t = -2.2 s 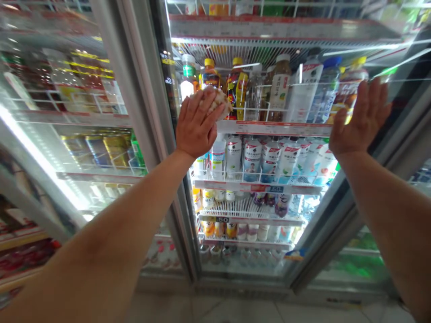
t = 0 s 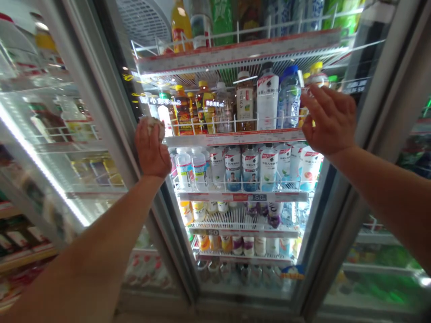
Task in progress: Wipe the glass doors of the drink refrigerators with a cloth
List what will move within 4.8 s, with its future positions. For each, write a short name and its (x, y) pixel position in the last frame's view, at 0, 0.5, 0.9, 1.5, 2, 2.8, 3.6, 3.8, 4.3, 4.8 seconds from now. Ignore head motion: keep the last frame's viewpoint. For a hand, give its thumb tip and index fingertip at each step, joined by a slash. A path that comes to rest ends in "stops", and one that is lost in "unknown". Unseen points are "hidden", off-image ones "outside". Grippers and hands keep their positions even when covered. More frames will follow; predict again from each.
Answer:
beige and brown patterned cloth: (152, 128) (159, 128) (198, 114) (315, 85) (312, 95) (310, 107) (282, 114) (338, 61) (320, 84) (284, 113)
left hand: (168, 146)/(158, 124) (175, 146)/(165, 123) (216, 133)/(207, 106) (324, 132)/(335, 91) (192, 105)/(187, 83) (181, 114)/(176, 91) (179, 113)/(177, 91) (180, 114)/(176, 91) stops
right hand: (306, 118)/(300, 94) (306, 118)/(300, 95) (297, 125)/(299, 98) (291, 134)/(302, 100) (305, 122)/(306, 99) (310, 125)/(293, 117) (288, 132)/(273, 120) (320, 92)/(329, 59) (305, 113)/(311, 82) (283, 137)/(275, 116)

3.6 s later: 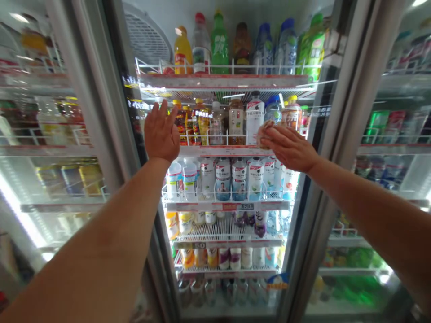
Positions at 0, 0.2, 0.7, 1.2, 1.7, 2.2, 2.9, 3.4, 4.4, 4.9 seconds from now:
beige and brown patterned cloth: (268, 134) (307, 100) (295, 115) (269, 133) (266, 139) (284, 126) (266, 137) (268, 137) (277, 135) (255, 127)
right hand: (273, 149)/(261, 139) (296, 120)/(301, 98) (286, 135)/(289, 113) (269, 153)/(262, 135) (270, 154)/(259, 145) (286, 141)/(279, 127) (268, 156)/(258, 143) (270, 153)/(262, 139) (273, 154)/(272, 135) (254, 149)/(245, 131)

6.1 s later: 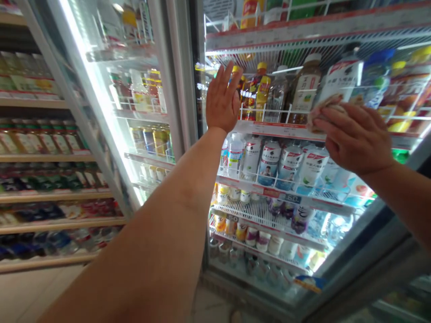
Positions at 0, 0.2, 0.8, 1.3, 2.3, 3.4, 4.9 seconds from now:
beige and brown patterned cloth: (328, 115) (337, 106) (321, 121) (359, 104) (326, 119) (346, 90) (302, 90)
left hand: (237, 96)/(244, 71) (238, 96)/(245, 70) (238, 92)/(238, 69) (237, 91)/(238, 69) (240, 91)/(238, 69) (233, 94)/(239, 69) (231, 92)/(233, 66)
right hand: (323, 136)/(317, 117) (325, 135)/(322, 113) (319, 145)/(307, 128) (351, 130)/(341, 107) (319, 145)/(317, 122) (328, 118)/(325, 92) (300, 111)/(290, 90)

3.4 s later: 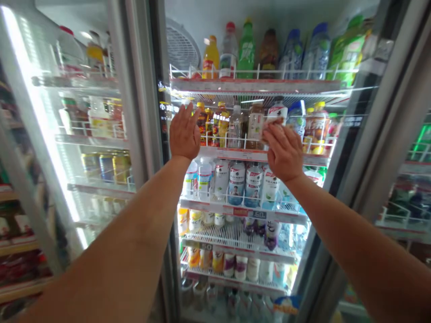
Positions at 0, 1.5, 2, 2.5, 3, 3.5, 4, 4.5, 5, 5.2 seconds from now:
beige and brown patterned cloth: (275, 130) (248, 128) (315, 84) (310, 87) (301, 89) (289, 123) (265, 125) (287, 96) (292, 94) (292, 103)
right hand: (269, 148)/(262, 131) (250, 143)/(239, 128) (300, 98)/(306, 79) (298, 102)/(306, 80) (295, 103)/(294, 83) (288, 148)/(279, 125) (264, 144)/(260, 121) (293, 110)/(278, 93) (295, 111)/(282, 98) (296, 114)/(286, 97)

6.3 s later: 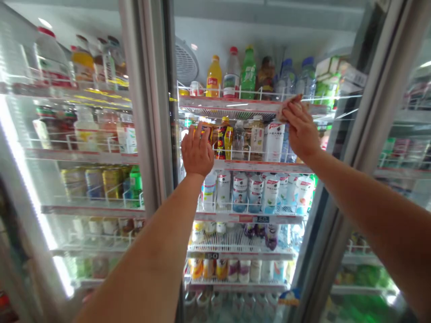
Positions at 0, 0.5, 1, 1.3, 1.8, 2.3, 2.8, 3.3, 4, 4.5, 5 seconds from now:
beige and brown patterned cloth: (290, 109) (242, 133) (236, 134) (231, 164) (234, 164) (236, 166) (242, 164) (216, 144) (219, 162) (219, 179) (222, 167)
left hand: (208, 146)/(210, 129) (208, 146)/(209, 129) (209, 146)/(208, 129) (210, 145)/(208, 128) (212, 147)/(206, 129) (213, 160)/(208, 143) (257, 181)/(255, 160) (219, 147)/(216, 135) (221, 171)/(220, 156) (221, 187)/(222, 179) (224, 184)/(228, 171)
right hand: (290, 122)/(279, 110) (253, 142)/(235, 135) (240, 150)/(227, 134) (236, 176)/(222, 168) (237, 178)/(229, 165) (242, 177)/(234, 164) (250, 174)/(245, 158) (241, 176)/(237, 160) (236, 185)/(225, 178) stops

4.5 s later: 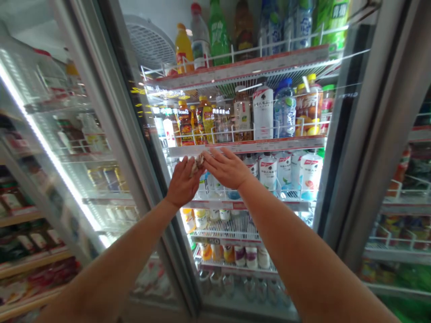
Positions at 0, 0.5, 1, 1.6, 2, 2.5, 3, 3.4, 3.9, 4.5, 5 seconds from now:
beige and brown patterned cloth: (196, 165) (196, 152) (196, 153) (193, 152) (180, 156) (198, 165) (204, 170) (185, 153) (205, 155) (213, 150) (206, 155)
left hand: (198, 174)/(201, 165) (200, 170)/(204, 156) (198, 170)/(203, 155) (196, 170)/(200, 155) (183, 167)/(169, 151) (192, 172)/(188, 154) (203, 181)/(205, 168) (185, 158)/(180, 144) (210, 153)/(205, 150) (213, 158)/(215, 140) (203, 164)/(207, 148)
right hand: (212, 168)/(201, 163) (211, 168)/(200, 162) (279, 116)/(280, 89) (275, 129)/(281, 99) (273, 131)/(283, 99) (277, 133)/(284, 100) (275, 131)/(284, 99) (275, 130)/(283, 99) (274, 130)/(282, 100) (274, 130)/(281, 100) (278, 130)/(281, 101)

